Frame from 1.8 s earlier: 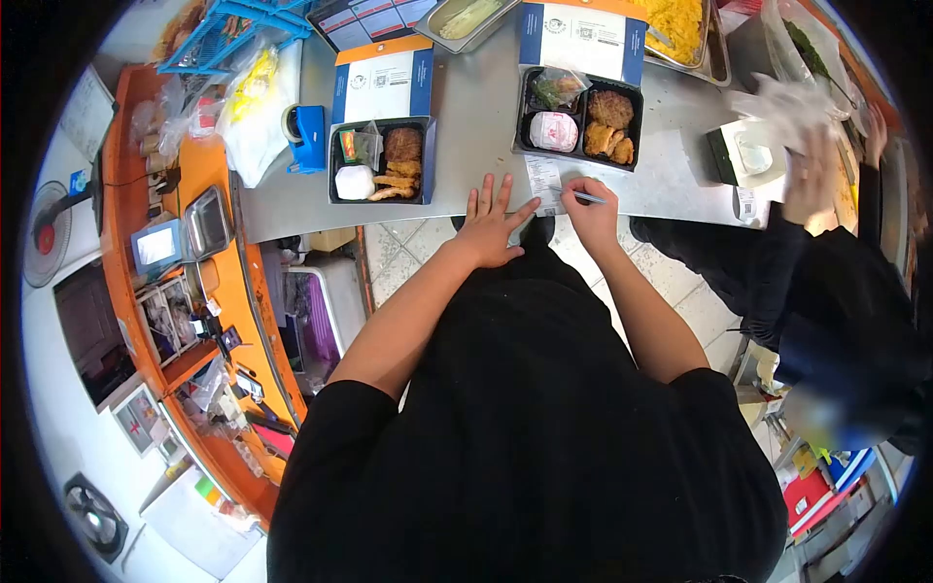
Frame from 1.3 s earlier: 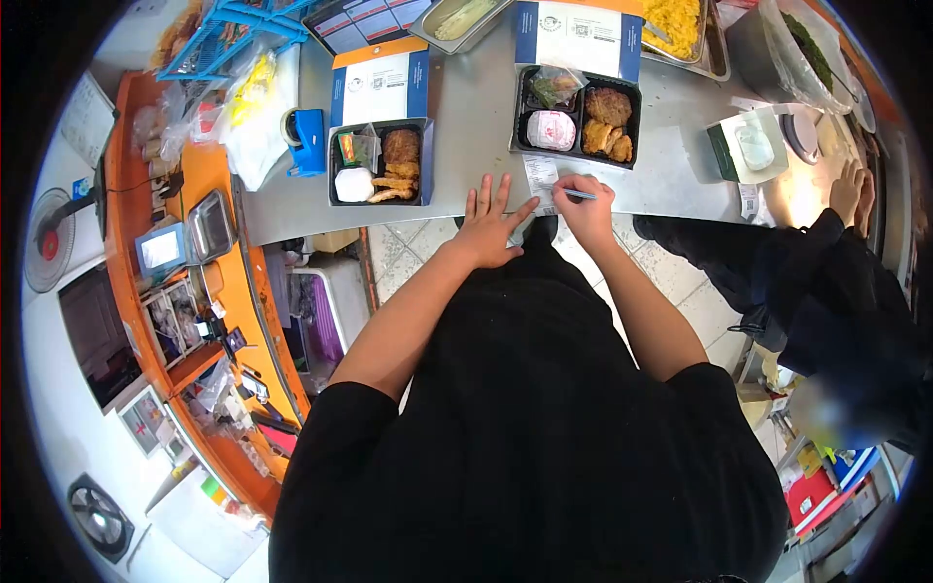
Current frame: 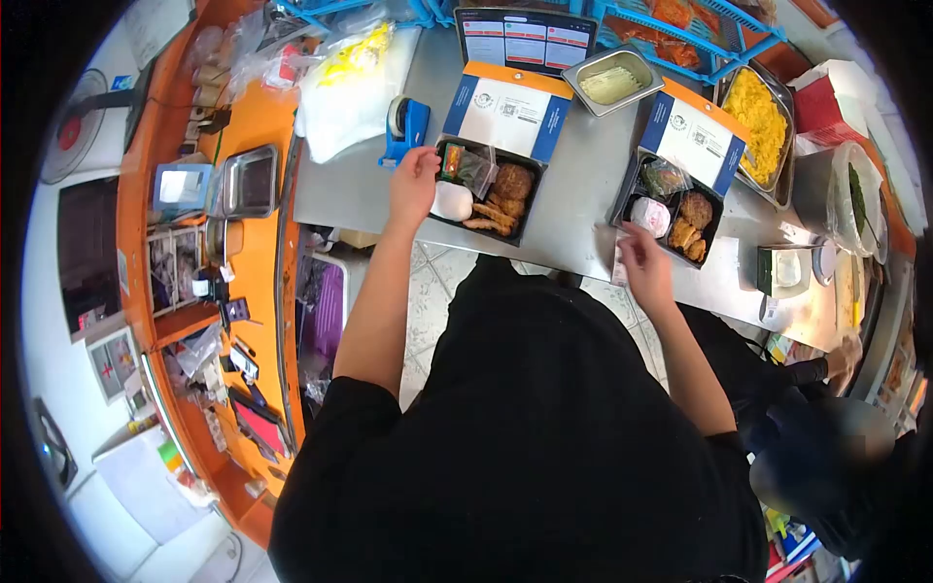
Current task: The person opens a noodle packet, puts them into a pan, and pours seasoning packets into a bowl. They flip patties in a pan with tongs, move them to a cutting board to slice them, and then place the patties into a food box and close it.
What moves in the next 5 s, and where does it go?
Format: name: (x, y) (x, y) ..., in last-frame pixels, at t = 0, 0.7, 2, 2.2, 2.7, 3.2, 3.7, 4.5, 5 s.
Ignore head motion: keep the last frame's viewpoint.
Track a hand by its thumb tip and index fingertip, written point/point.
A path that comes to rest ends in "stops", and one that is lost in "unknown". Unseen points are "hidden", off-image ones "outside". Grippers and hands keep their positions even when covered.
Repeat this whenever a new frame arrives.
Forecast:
left hand: (432, 156)/(436, 152) (423, 155)/(419, 131) (452, 102)/(440, 71) (443, 104)/(438, 67) (420, 117)/(421, 90) (422, 109)/(428, 93) (429, 118)/(427, 104) (430, 136)/(437, 126) (422, 163)/(446, 141)
right hand: (625, 242)/(627, 228) (535, 128)/(566, 126) (532, 127)/(562, 117) (535, 138)/(565, 122) (539, 161)/(557, 149) (554, 152)/(566, 137) (553, 158)/(566, 137) (560, 180)/(561, 166) (550, 205)/(552, 178)

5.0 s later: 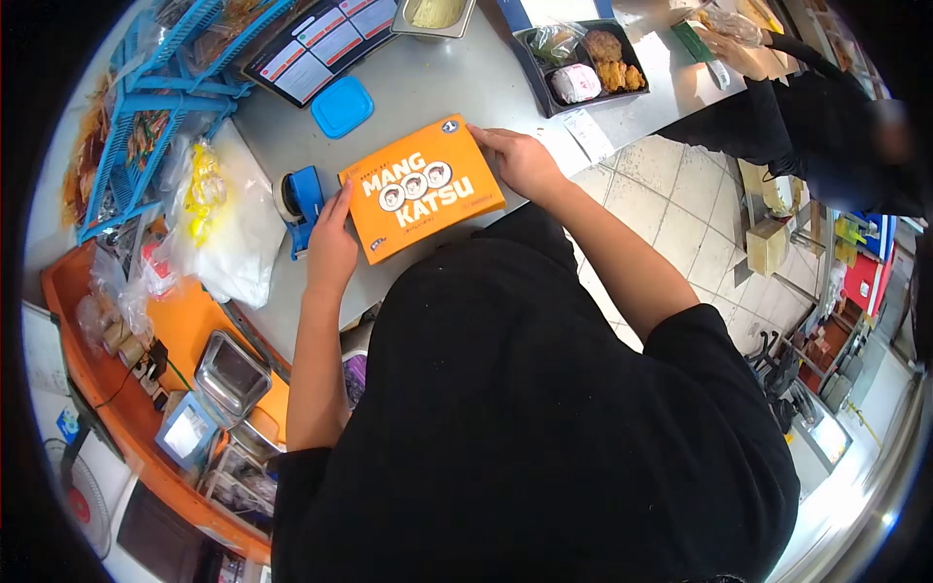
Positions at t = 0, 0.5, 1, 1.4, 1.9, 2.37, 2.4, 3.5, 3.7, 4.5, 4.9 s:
left hand: (348, 220)/(348, 181) (359, 235)/(347, 230) (382, 245)/(377, 243) (382, 249)/(382, 244) (384, 257)/(383, 253) (379, 259)/(393, 254) (379, 258)/(393, 254) (390, 258)/(384, 271) (390, 259)/(378, 268) (375, 238)/(374, 226) (384, 227)/(369, 215)
right hand: (491, 148)/(471, 125) (484, 158)/(484, 170) (487, 201)/(495, 188) (493, 201)/(496, 197) (485, 211)/(493, 206) (488, 209)/(495, 211) (488, 208)/(495, 211) (482, 212)/(492, 209) (486, 214)/(498, 204) (467, 191)/(485, 173) (468, 191)/(487, 172)

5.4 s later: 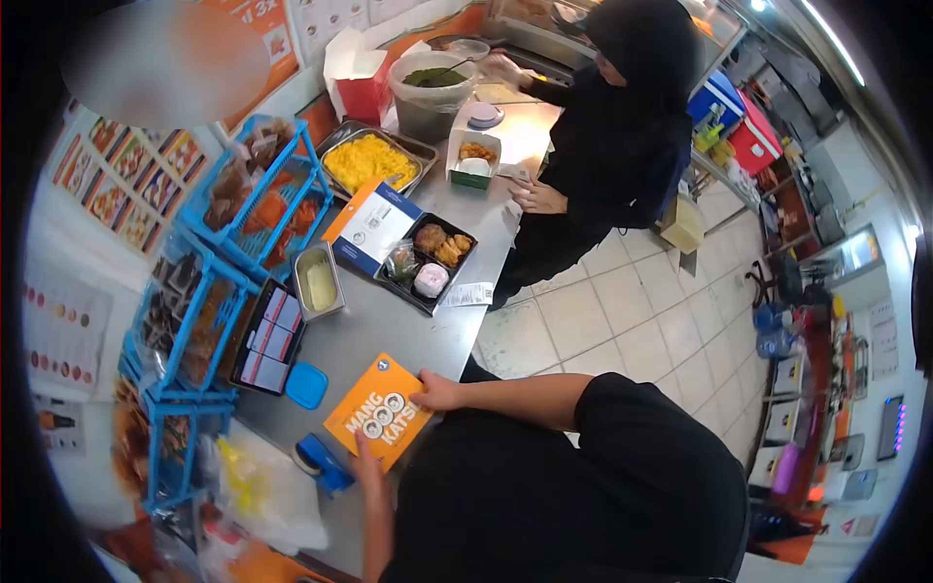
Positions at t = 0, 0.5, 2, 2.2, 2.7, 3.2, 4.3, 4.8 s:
orange Mang Katsu meal box: (380, 412) (379, 418) (365, 345) (370, 341) (362, 345) (354, 360) (341, 376) (320, 384)
strip of clear tape: hidden hidden hidden (331, 490) (344, 494) (358, 466) (336, 431) (326, 442)
left hand: (357, 432)/(362, 427) (347, 444)/(345, 438) (321, 479)/(331, 480) (322, 495)/(328, 490) (344, 497)/(349, 498) (350, 467)/(363, 469) (331, 435)/(340, 434) (319, 447)/(326, 442)
right hand: (407, 396)/(417, 380) (393, 391)/(411, 384) (383, 325)/(378, 338) (387, 322)/(379, 334) (379, 327)/(373, 339) (372, 342)/(365, 354) (361, 358)/(351, 372) (338, 365)/(331, 381)

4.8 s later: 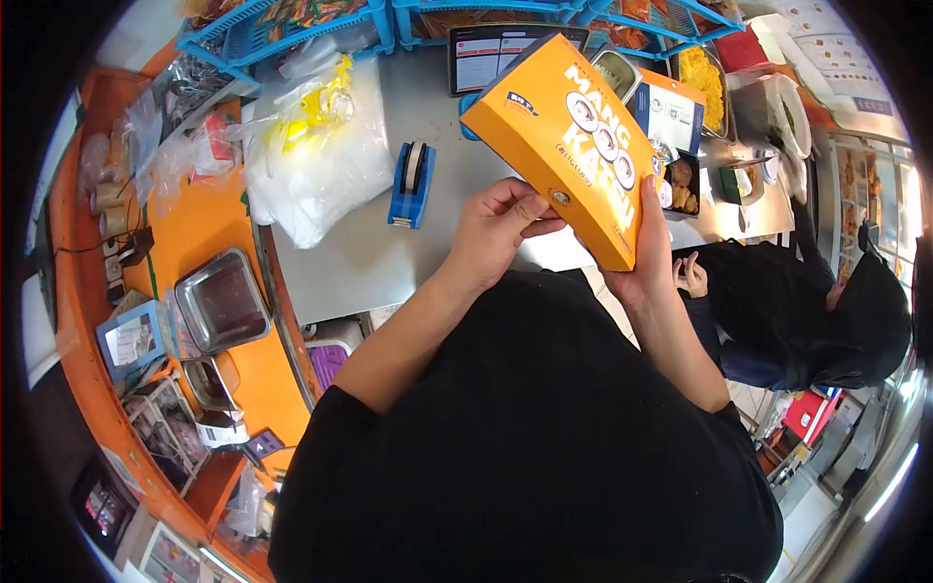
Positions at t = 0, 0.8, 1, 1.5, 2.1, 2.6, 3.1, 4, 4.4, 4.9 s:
orange Mang Katsu meal box: (566, 149) (527, 153) (553, 181) (524, 197) (512, 179) (512, 179) (512, 179) hidden hidden hidden
orange Mang Katsu meal box: (678, 172) (678, 172) (678, 172) (678, 172) (649, 175) (642, 177) (625, 169) (631, 168) stops
strip of clear tape: (553, 203) (526, 211) hidden hidden hidden hidden hidden hidden hidden hidden
left hand: (538, 196)/(548, 201) (522, 224)/(531, 176) (541, 243)/(533, 224) (532, 248)/(543, 206) (621, 241)/(633, 228) (624, 246)/(635, 233) (566, 164)/(565, 158) (573, 152)/(568, 146) (583, 160)/(581, 150) (578, 164)/(573, 144)
right hand: (651, 181)/(607, 170) (623, 180)/(570, 174) (616, 201)/(579, 199) (619, 200)/(628, 189) (693, 204)/(698, 197) (672, 222)/(672, 216) (655, 215)/(655, 208) (657, 227)/(658, 221) (660, 225)/(663, 213) (668, 230)/(675, 216)

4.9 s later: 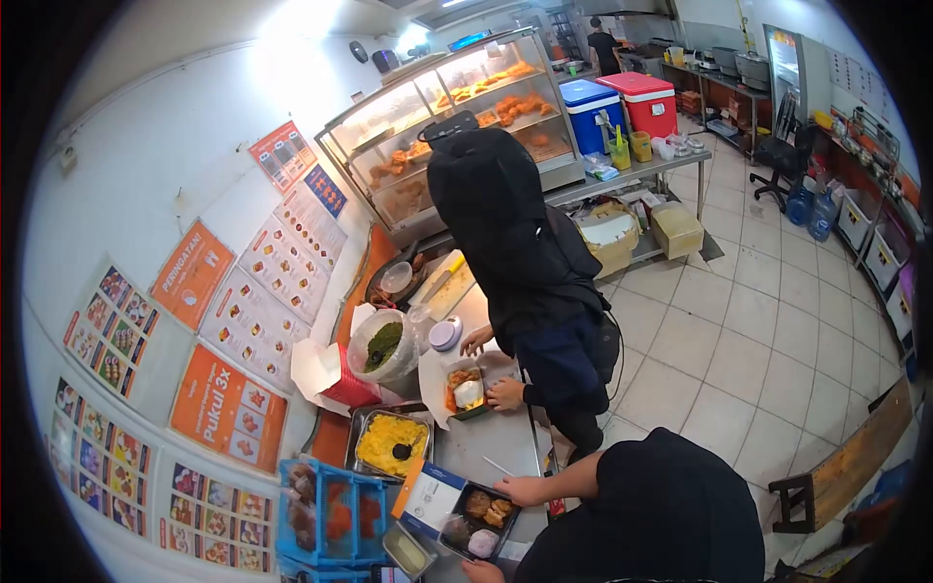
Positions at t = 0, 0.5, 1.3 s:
left hand: (475, 562)/(460, 564) (458, 555)/(439, 553) (424, 532)/(409, 533)
right hand: (513, 497)/(501, 488) (496, 496)/(488, 486) (453, 488)/(449, 473)

